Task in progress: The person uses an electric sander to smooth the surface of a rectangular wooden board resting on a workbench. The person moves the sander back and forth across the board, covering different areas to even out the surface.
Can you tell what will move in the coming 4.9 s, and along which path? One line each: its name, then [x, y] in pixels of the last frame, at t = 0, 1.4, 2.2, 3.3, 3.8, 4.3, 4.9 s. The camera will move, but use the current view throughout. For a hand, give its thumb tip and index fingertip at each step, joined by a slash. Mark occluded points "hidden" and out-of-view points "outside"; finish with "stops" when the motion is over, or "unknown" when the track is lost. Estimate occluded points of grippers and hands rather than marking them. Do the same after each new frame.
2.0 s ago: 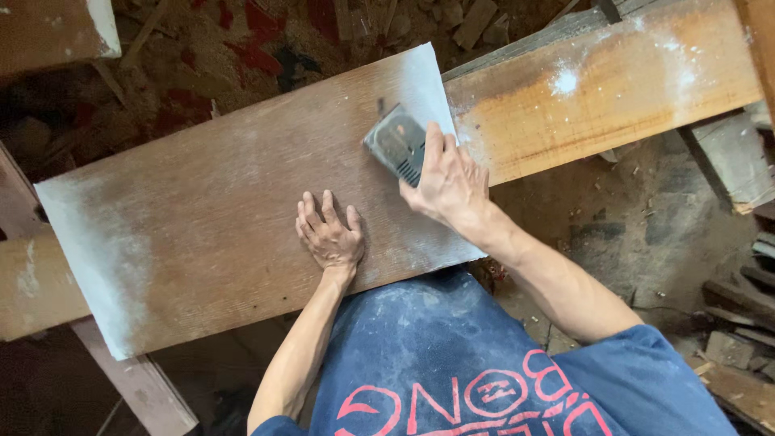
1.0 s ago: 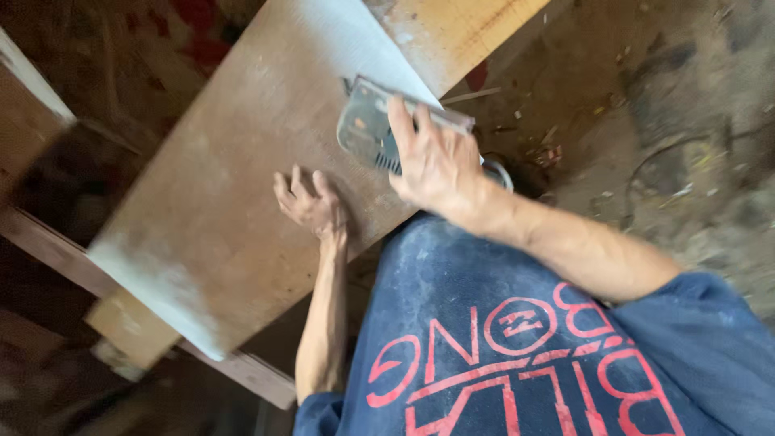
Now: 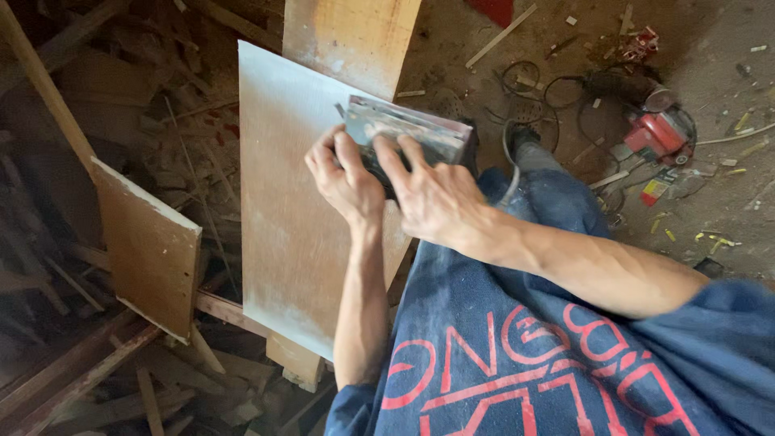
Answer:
dark teal electric sander: [402, 143] [364, 145] [442, 163] [416, 149] [446, 163] [449, 166] [455, 162]
left hand: [342, 138]/[342, 130] [307, 134]/[308, 126] [393, 154]/[393, 144] [369, 136]/[369, 128] [400, 156]/[398, 148] [401, 160]/[400, 150] [407, 154]/[406, 146]
right hand: [408, 203]/[385, 137] [372, 204]/[350, 140] [441, 231]/[432, 163] [416, 210]/[407, 145] [445, 230]/[438, 165] [448, 232]/[440, 167] [453, 228]/[448, 162]

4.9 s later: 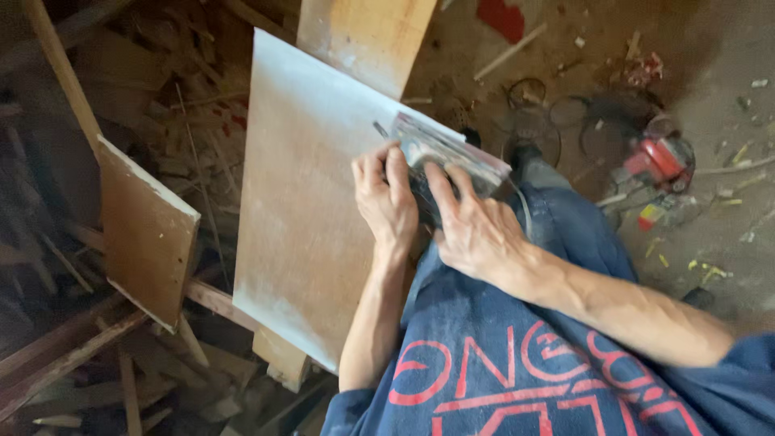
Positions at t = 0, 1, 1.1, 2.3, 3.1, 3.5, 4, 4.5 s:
dark teal electric sander: [442, 163] [419, 172] [413, 170] [260, 132] [309, 176] [274, 124] [258, 115] [252, 108]
left hand: [393, 155]/[394, 146] [375, 153]/[378, 141] [363, 149]/[365, 138] [189, 115]/[194, 106] [314, 187]/[286, 140] [242, 96]/[218, 70] [205, 88]/[181, 68] [192, 82]/[172, 66]
right hand: [440, 230]/[434, 164] [412, 234]/[412, 166] [396, 230]/[399, 164] [265, 188]/[234, 123] [344, 213]/[314, 153] [269, 190]/[282, 118] [254, 184]/[257, 104] [255, 174]/[248, 94]

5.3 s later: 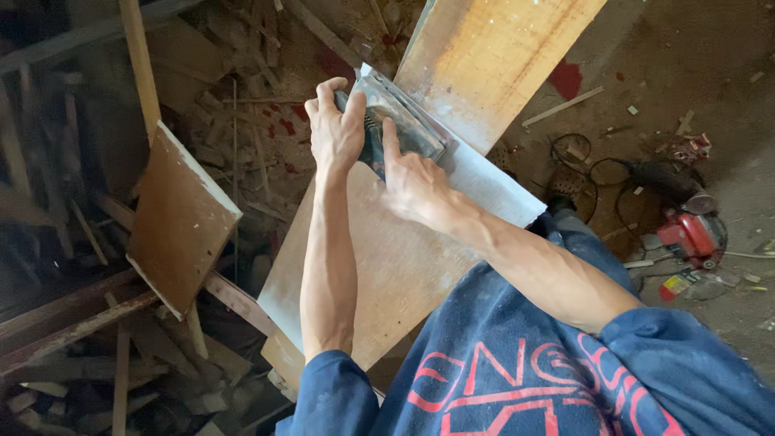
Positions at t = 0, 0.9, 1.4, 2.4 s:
dark teal electric sander: [391, 124] [344, 99] [391, 140] [406, 87]
left hand: [358, 94]/[339, 79] [303, 65]/[284, 51] [356, 113]/[337, 101] unknown
right hand: [379, 188]/[400, 117] [332, 154]/[344, 82] [380, 204]/[398, 131] [430, 131]/[418, 62]

